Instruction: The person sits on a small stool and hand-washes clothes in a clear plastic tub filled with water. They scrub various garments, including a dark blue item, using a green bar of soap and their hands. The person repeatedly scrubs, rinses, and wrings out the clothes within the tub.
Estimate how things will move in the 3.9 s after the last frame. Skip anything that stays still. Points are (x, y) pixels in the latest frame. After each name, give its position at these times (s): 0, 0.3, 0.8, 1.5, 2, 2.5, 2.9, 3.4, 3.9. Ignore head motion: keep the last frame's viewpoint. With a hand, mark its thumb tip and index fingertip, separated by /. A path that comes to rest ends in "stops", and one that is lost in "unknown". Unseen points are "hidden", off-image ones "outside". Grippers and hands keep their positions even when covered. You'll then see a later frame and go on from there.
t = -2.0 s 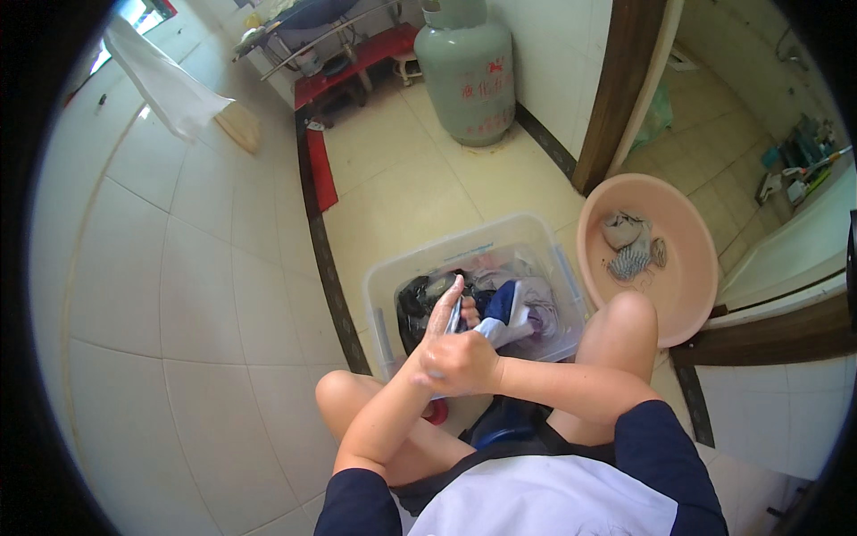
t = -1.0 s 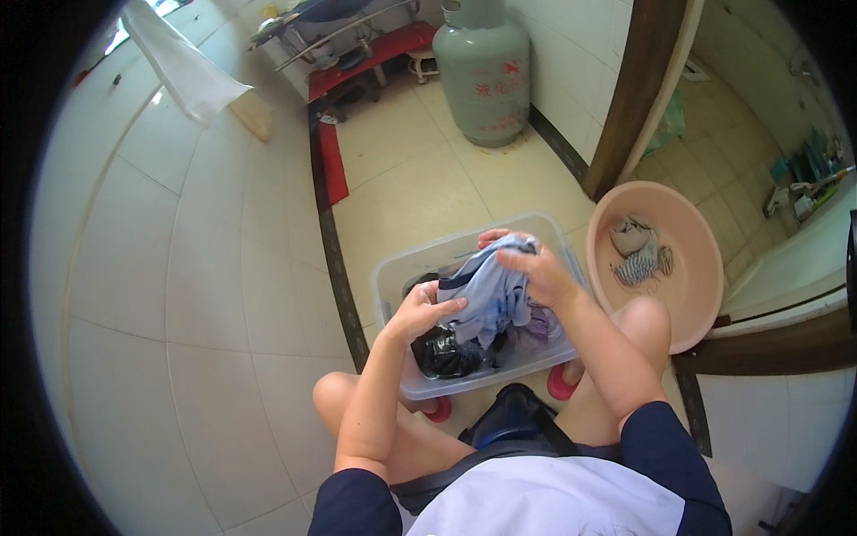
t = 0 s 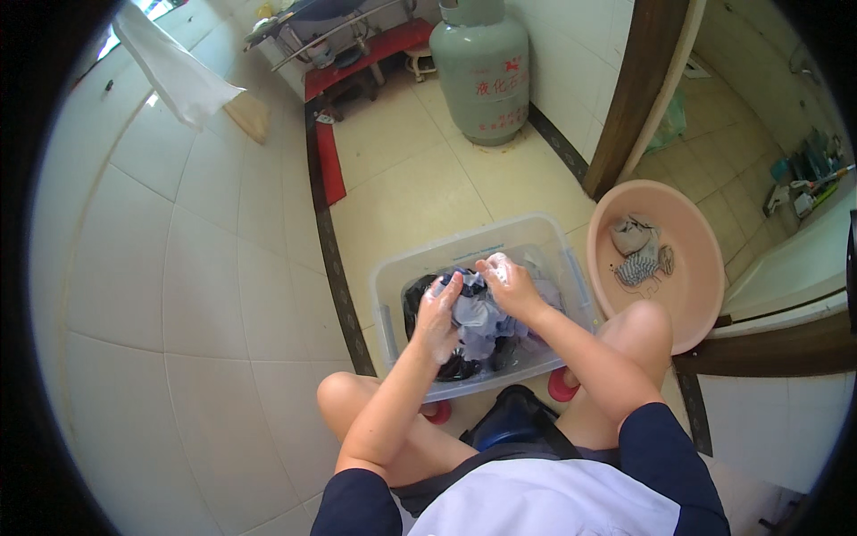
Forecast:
light blue and navy garment: (477, 315) (480, 300) (487, 350) (489, 336) (486, 314) (505, 293) (516, 283) (467, 307) (491, 319)
left hand: (455, 273)/(462, 280) (434, 274)/(442, 273) (465, 296)/(479, 307) (482, 297)/(490, 293) (476, 290)/(472, 285) (491, 328)/(473, 315) (476, 323)/(468, 311) (426, 281)/(425, 276) (453, 301)/(477, 284)
right hand: (480, 268)/(487, 268) (488, 279)/(489, 269) (459, 312)/(468, 316) (475, 280)/(477, 282) (487, 316)/(489, 292) (516, 251)/(513, 249) (556, 216)/(554, 209) (523, 313)/(522, 286) (486, 287)/(482, 265)

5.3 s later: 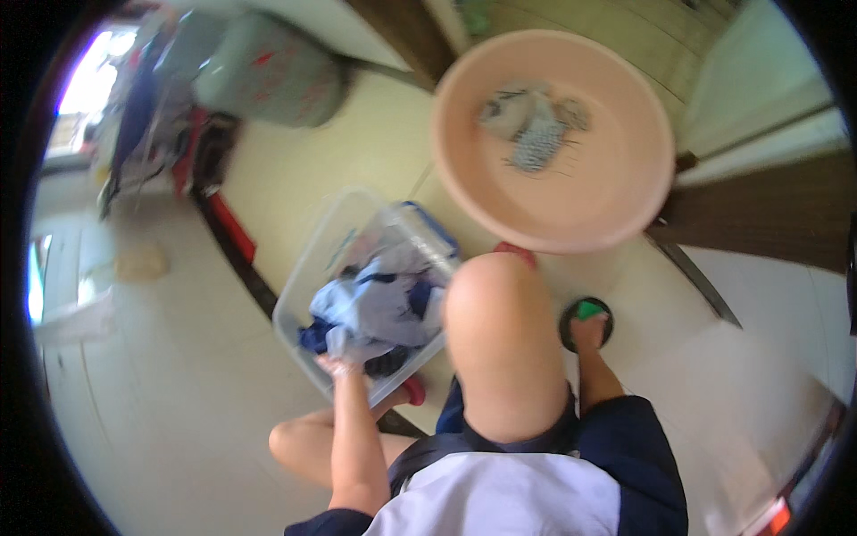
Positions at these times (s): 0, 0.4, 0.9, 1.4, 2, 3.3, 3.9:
light blue and navy garment: (364, 311) (352, 312) (340, 312) (317, 329) (353, 359) (346, 343) (321, 338)
green bar of soap: (588, 311) (679, 298) (288, 379) (303, 384) (301, 330) (319, 302) (351, 312)
left hand: (319, 336)/(322, 322) (316, 336)/(318, 309) (316, 349)/(312, 326) (319, 364)/(299, 346) (315, 343)/(314, 319) (315, 334)/(324, 307) (297, 328)/(305, 308)
right hand: (574, 320)/(601, 313) (666, 284)/(700, 249) (316, 377)/(294, 354) (335, 385)/(316, 363) (320, 342)/(313, 307) (314, 317)/(319, 284) (339, 280)/(345, 276)

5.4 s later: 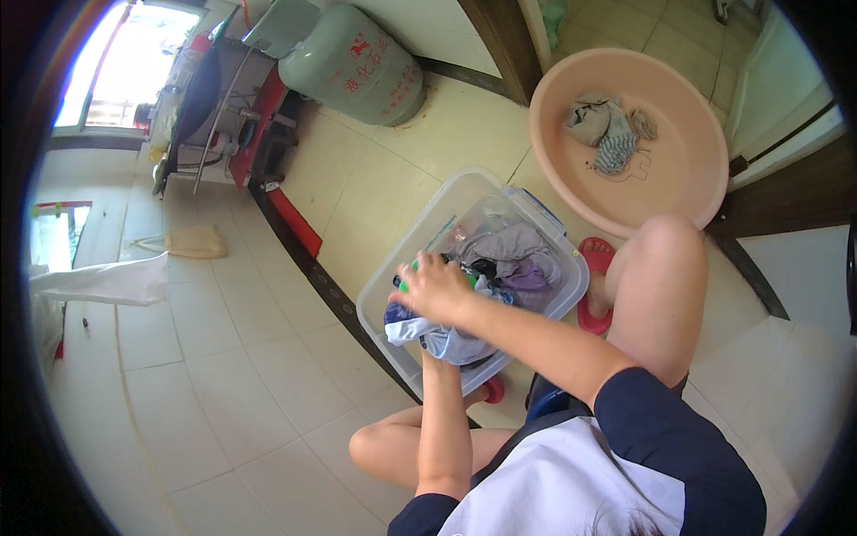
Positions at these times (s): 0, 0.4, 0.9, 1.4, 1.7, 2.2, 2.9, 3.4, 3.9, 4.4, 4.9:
light blue and navy garment: (431, 330) (447, 295) (448, 302) (450, 307) (458, 307) (442, 313) (423, 331) (458, 323) (454, 315) (433, 327) (430, 323)
green bar of soap: (431, 281) (434, 330) (443, 242) (693, 235) (653, 310) (668, 316) hidden hidden hidden hidden hidden
left hand: (407, 295)/(421, 272) (412, 326)/(425, 300) (399, 309)/(416, 280) (403, 292)/(419, 276) (401, 294)/(421, 280) (391, 312)/(401, 287) (363, 339)/(394, 306) (447, 299)/(457, 295) (424, 299)/(438, 290) (444, 308)/(454, 311) (393, 306)/(418, 293)
right hand: (395, 299)/(407, 273) (401, 365)/(386, 340) (426, 237)/(434, 211) (663, 229)/(661, 198) (645, 317)/(657, 298) (694, 257)/(697, 253) (466, 281)/(448, 265) (420, 321)/(438, 319) (439, 281)/(435, 280) (427, 356)/(444, 349) (458, 334)/(443, 308)

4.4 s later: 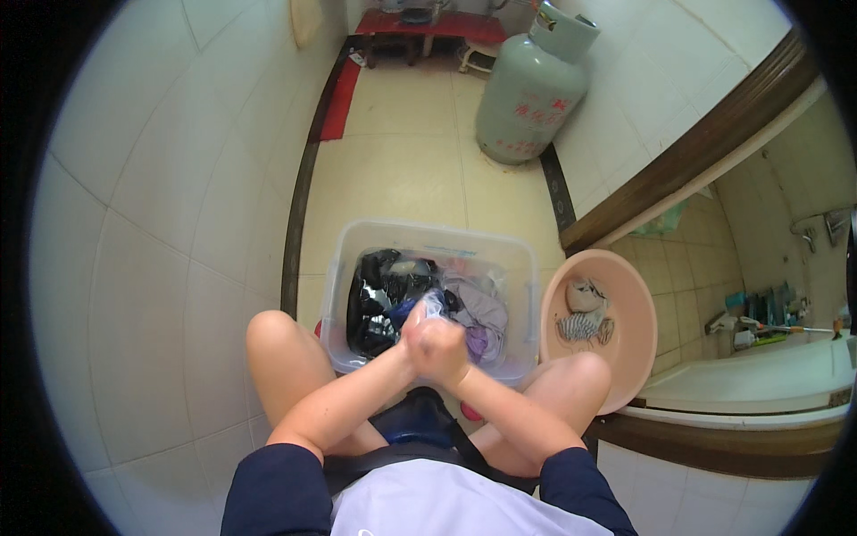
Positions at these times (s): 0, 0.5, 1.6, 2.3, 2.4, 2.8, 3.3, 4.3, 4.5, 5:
light blue and navy garment: (426, 308) (424, 303) (442, 323) (429, 314) (425, 300) (447, 311) (426, 300) (442, 323) (421, 313) (470, 305)
left hand: (436, 303)/(444, 313) (418, 263)/(440, 276) (437, 289)/(449, 300) (409, 272)/(436, 275) (416, 279)/(433, 285) (434, 286)/(442, 300) (409, 250)/(430, 262) (420, 269)/(428, 296) (385, 250)/(394, 272) (449, 332)/(446, 312)
right hand: (413, 325)/(427, 333) (439, 332)/(441, 304) (455, 294)/(453, 297) (435, 325)/(431, 306) (403, 346)/(412, 328) (427, 315)/(430, 313) (450, 314)/(458, 290) (455, 287)/(459, 273) (444, 320)/(438, 309) (512, 273)/(510, 265)

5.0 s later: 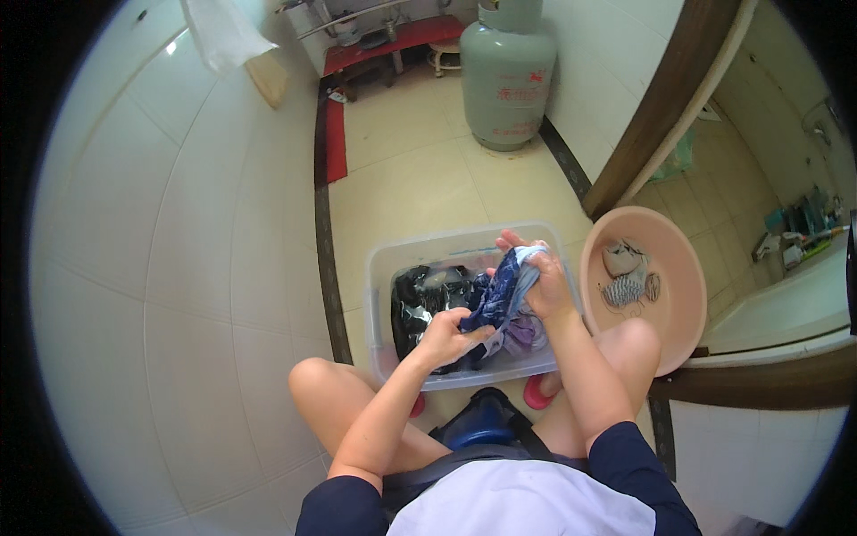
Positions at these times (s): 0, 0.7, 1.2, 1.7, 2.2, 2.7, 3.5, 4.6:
light blue and navy garment: (498, 300) (476, 332) (466, 323) (483, 313) (465, 324) (467, 332) (467, 341) (461, 336)
left hand: (486, 331)/(480, 312) (457, 298)/(459, 314) (443, 314)/(445, 306) (430, 283)/(446, 291) (446, 300)/(449, 310) (465, 325)/(463, 318) (440, 306)/(452, 311) (469, 320)/(467, 319)
right hand: (529, 258)/(525, 251) (439, 340)/(446, 337) (462, 327)/(463, 302) (435, 315)/(444, 297) (431, 357)/(439, 352) (447, 303)/(460, 288) (439, 329)/(447, 331) (450, 284)/(456, 286)

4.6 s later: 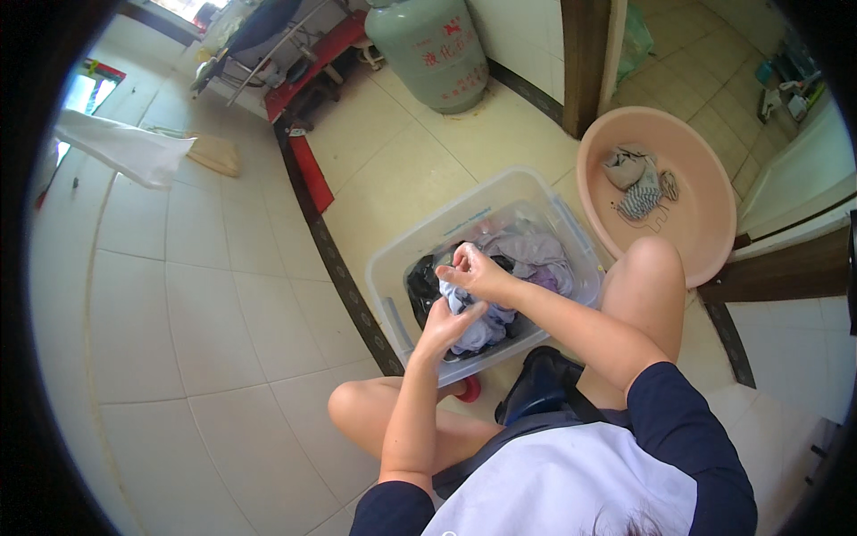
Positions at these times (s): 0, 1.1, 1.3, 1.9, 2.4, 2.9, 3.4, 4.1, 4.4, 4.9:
light blue and navy garment: (471, 316) (472, 298) (471, 322) (454, 304) (458, 306) (455, 306) (485, 267) (473, 307) (475, 311) (486, 272)
left hand: (473, 298)/(474, 297) (444, 289)/(459, 290) (447, 286)/(457, 284) (420, 276)/(438, 270) (446, 283)/(457, 287) (421, 270)/(448, 273) (486, 322)/(477, 298) (452, 285)/(471, 283) (440, 279)/(458, 277) (496, 301)/(463, 262)
right hand: (438, 272)/(451, 268) (436, 313)/(451, 312) (449, 289)/(460, 290) (448, 302)/(441, 277) (445, 314)/(454, 309) (469, 335)/(460, 293) (489, 219)/(474, 212) (447, 309)/(458, 307) (458, 283)/(463, 276) (465, 278)/(464, 243)

